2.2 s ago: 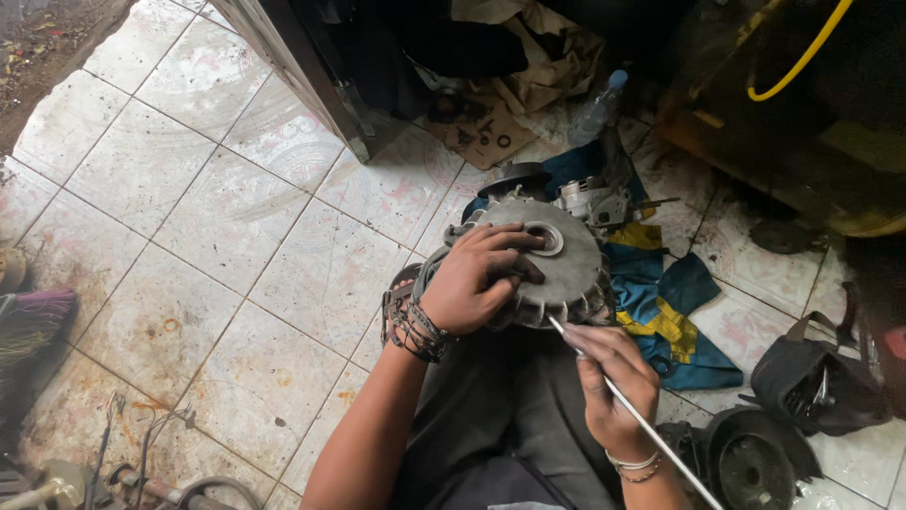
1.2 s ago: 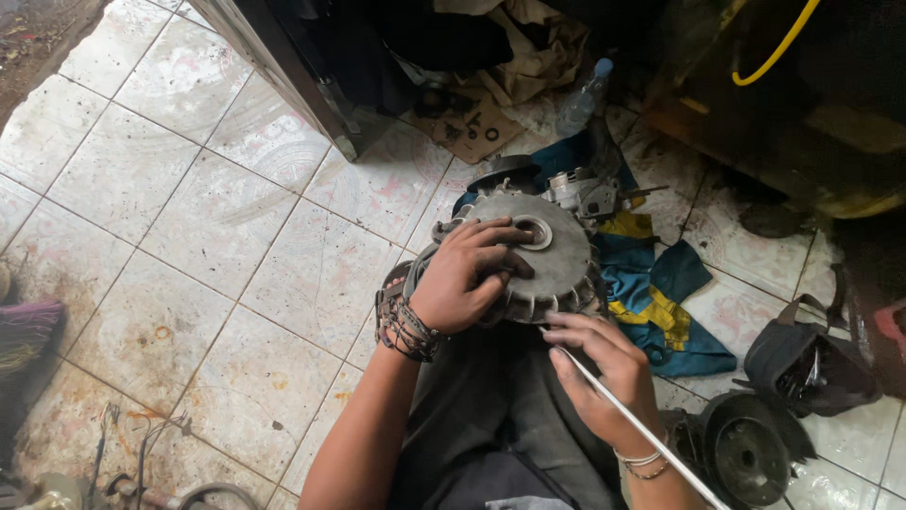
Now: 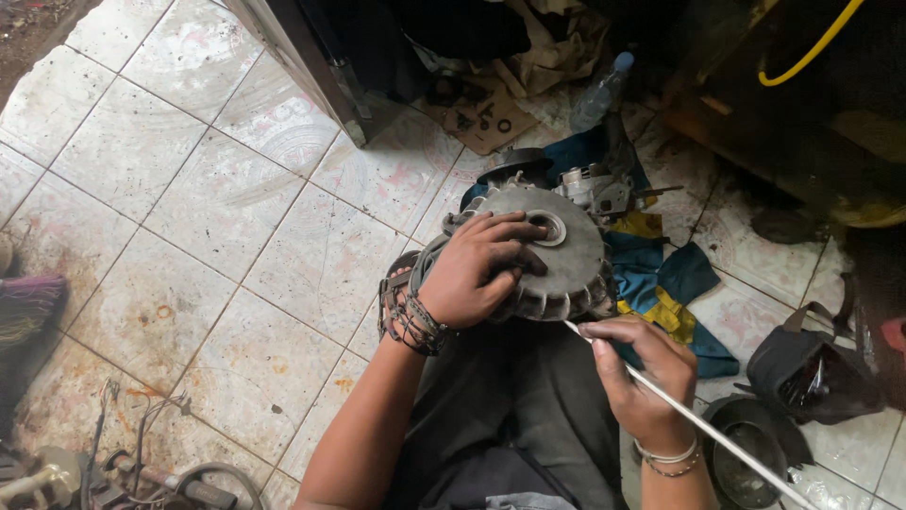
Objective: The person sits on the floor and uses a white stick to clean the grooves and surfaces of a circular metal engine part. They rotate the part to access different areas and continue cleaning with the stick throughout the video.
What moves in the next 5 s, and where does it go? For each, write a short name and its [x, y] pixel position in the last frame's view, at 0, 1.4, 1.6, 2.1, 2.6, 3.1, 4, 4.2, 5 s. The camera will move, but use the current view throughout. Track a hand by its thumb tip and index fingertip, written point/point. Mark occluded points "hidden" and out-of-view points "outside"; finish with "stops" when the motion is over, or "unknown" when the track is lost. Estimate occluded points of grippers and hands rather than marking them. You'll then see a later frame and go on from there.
long thin silvery-white stick: [685, 414] [680, 389] [681, 372] [705, 384] [702, 384] [629, 423] [597, 416] [602, 422] [601, 427]
left hand: [514, 275]/[544, 271] [517, 275]/[542, 275] [517, 274]/[541, 273] [514, 276]/[542, 271] [555, 278]/[556, 234] [557, 273]/[555, 240] [553, 270]/[557, 239] stops
right hand: [600, 335]/[587, 332] [571, 321]/[560, 314] [573, 311]/[563, 299] [599, 315]/[589, 316] [597, 322]/[586, 324] [585, 345]/[571, 345] [576, 337]/[562, 335] [577, 336]/[560, 338] [571, 347]/[555, 351]

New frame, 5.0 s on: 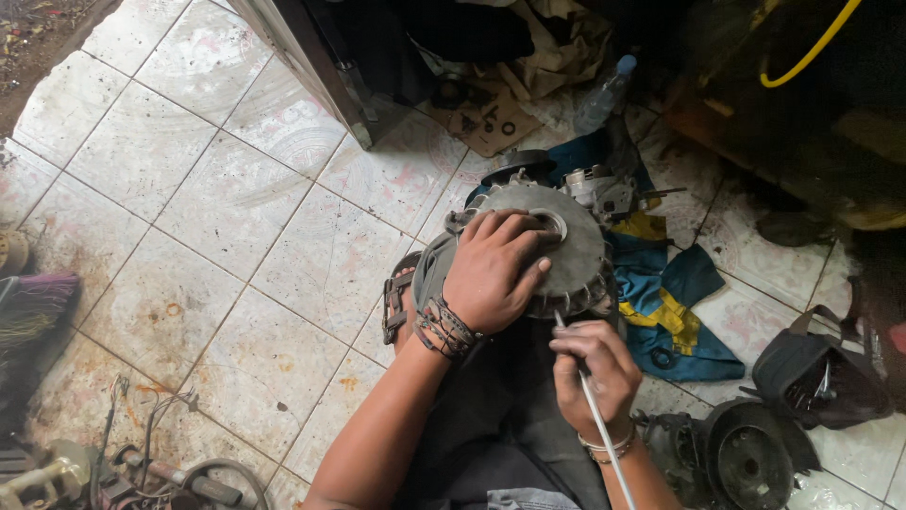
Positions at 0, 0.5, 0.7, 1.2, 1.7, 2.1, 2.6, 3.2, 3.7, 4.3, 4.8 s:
long thin silvery-white stick: [599, 421] [565, 426] [564, 421] [565, 423] [573, 426] [573, 422] [576, 423] [570, 427] [601, 432] [665, 395] [559, 439]
left hand: [549, 264]/[557, 236] [552, 265]/[559, 236] [550, 266]/[556, 237] [549, 267]/[555, 237] [550, 266]/[557, 235] [547, 267]/[557, 236] [549, 266]/[558, 237] [550, 265]/[560, 237] [550, 264]/[555, 238] [539, 244]/[540, 247] [531, 275]/[544, 257]
right hand: [569, 342]/[554, 346] [547, 352]/[533, 354] [551, 344]/[535, 345] [553, 346]/[537, 349] [558, 349]/[543, 355] [556, 342]/[541, 346] [561, 339]/[547, 342] [555, 344]/[538, 347] [578, 339]/[562, 342] [642, 301]/[642, 294] [546, 373]/[531, 376]

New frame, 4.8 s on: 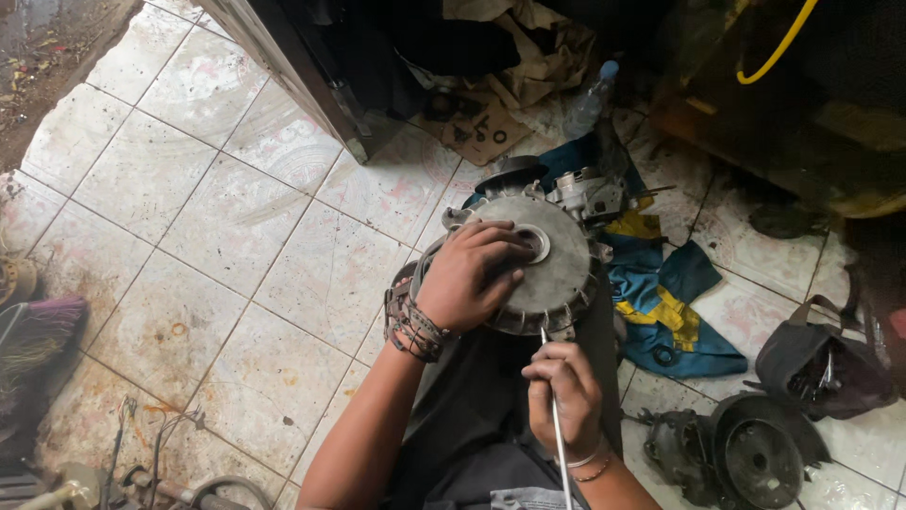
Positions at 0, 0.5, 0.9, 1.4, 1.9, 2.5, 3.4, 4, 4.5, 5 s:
long thin silvery-white stick: [558, 432] [563, 432] [603, 422] [666, 362] [658, 345] [669, 370] [602, 427] [584, 433] [655, 302] [534, 216]
left hand: [523, 274]/[535, 256] [517, 272]/[535, 257] [519, 273]/[533, 255] [523, 291]/[535, 251] [525, 293]/[536, 252] [524, 294]/[535, 254] [523, 292]/[536, 252] [522, 293]/[535, 252] [571, 349]/[550, 333] [538, 306]/[527, 296]
right hand: [543, 369]/[528, 372] [534, 366]/[518, 378] [545, 346]/[542, 333] [559, 333]/[569, 325] [549, 332]/[554, 325] [554, 333]/[560, 329] [548, 358]/[553, 359] [538, 355]/[547, 362] [559, 288]/[579, 324] [595, 267]/[561, 270]

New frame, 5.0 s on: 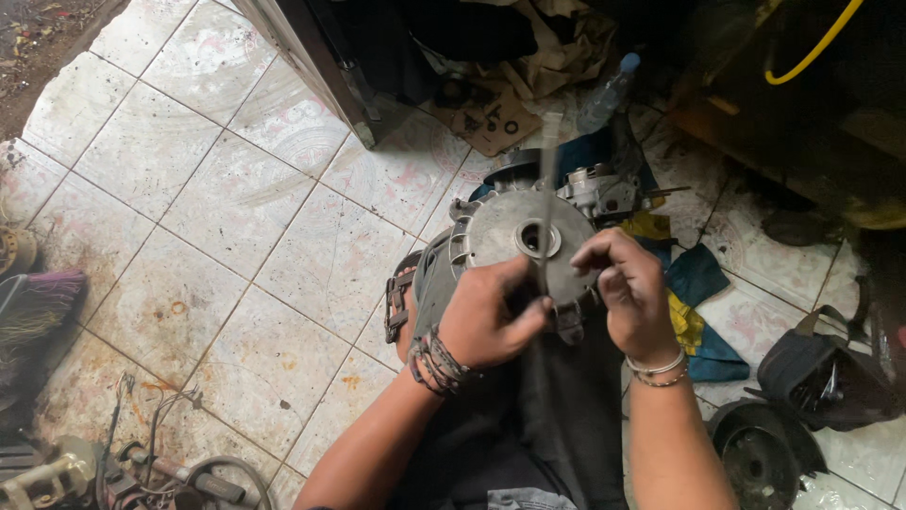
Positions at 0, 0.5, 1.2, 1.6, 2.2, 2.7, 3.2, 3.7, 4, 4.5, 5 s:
long thin silvery-white stick: [546, 213] [463, 310] [473, 318] [477, 319] [474, 323] [474, 333] [475, 366] [479, 361] [466, 349] [474, 378] [483, 406]
left hand: [546, 307]/[535, 295] [541, 319]/[539, 312] [547, 325]/[540, 319] [542, 327]/[535, 322] [541, 333]/[535, 327] [543, 337]/[535, 330] [540, 343]/[535, 334] [547, 350]/[543, 341] [544, 339]/[543, 331] [545, 337]/[550, 328] [542, 358]/[560, 341]

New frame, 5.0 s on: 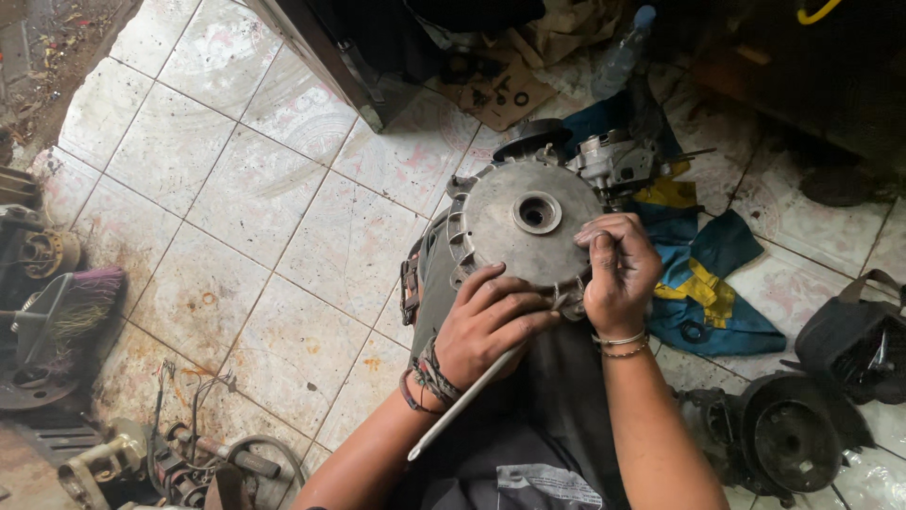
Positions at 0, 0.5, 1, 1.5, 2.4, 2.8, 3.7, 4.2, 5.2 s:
long thin silvery-white stick: [480, 384] [476, 386] [504, 408] [517, 414] [478, 414] [532, 420] [538, 412] [455, 293] [758, 199]
left hand: [538, 334]/[559, 317] [535, 328]/[549, 315] [537, 340]/[543, 332] [537, 334]/[548, 327] [542, 340]/[543, 339] [541, 344]/[539, 353] [561, 325]/[559, 326] [551, 288]/[533, 284] [537, 245]/[500, 184]
right hand: [604, 232]/[584, 248] [605, 230]/[588, 248] [608, 230]/[588, 248] [607, 231]/[586, 244] [608, 231]/[589, 249] [609, 233]/[585, 244] [609, 231]/[589, 250] [563, 282]/[558, 270] [683, 176]/[664, 176]

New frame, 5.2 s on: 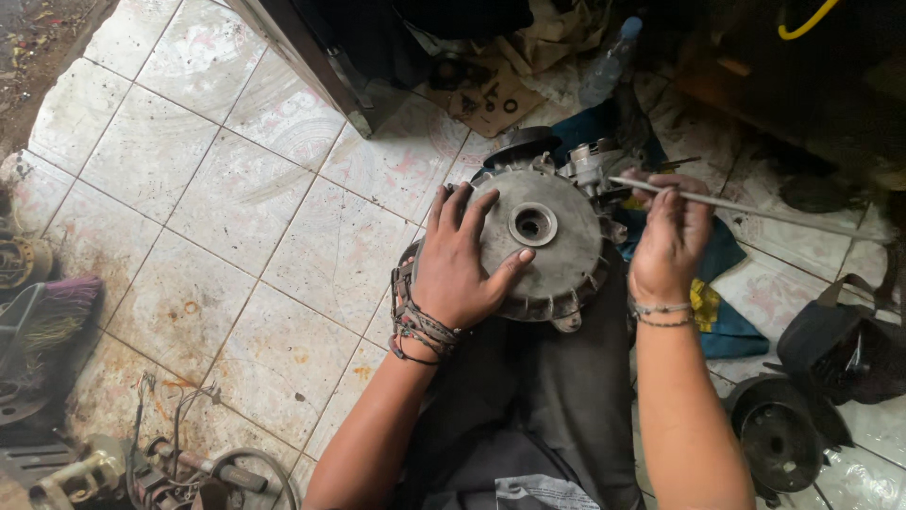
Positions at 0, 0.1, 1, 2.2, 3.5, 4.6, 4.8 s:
long thin silvery-white stick: [749, 210] [734, 183] [679, 343] [665, 355] [658, 361] [664, 360] [665, 351]
left hand: [533, 255]/[496, 194] [532, 254]/[496, 193] [505, 231]/[496, 198] [507, 228]/[493, 198] [516, 224]/[493, 199] stops
right hand: [677, 187]/[657, 186] [671, 166]/[652, 166] [558, 328]/[557, 323] [551, 326]/[544, 328] [547, 338]/[541, 339] stops

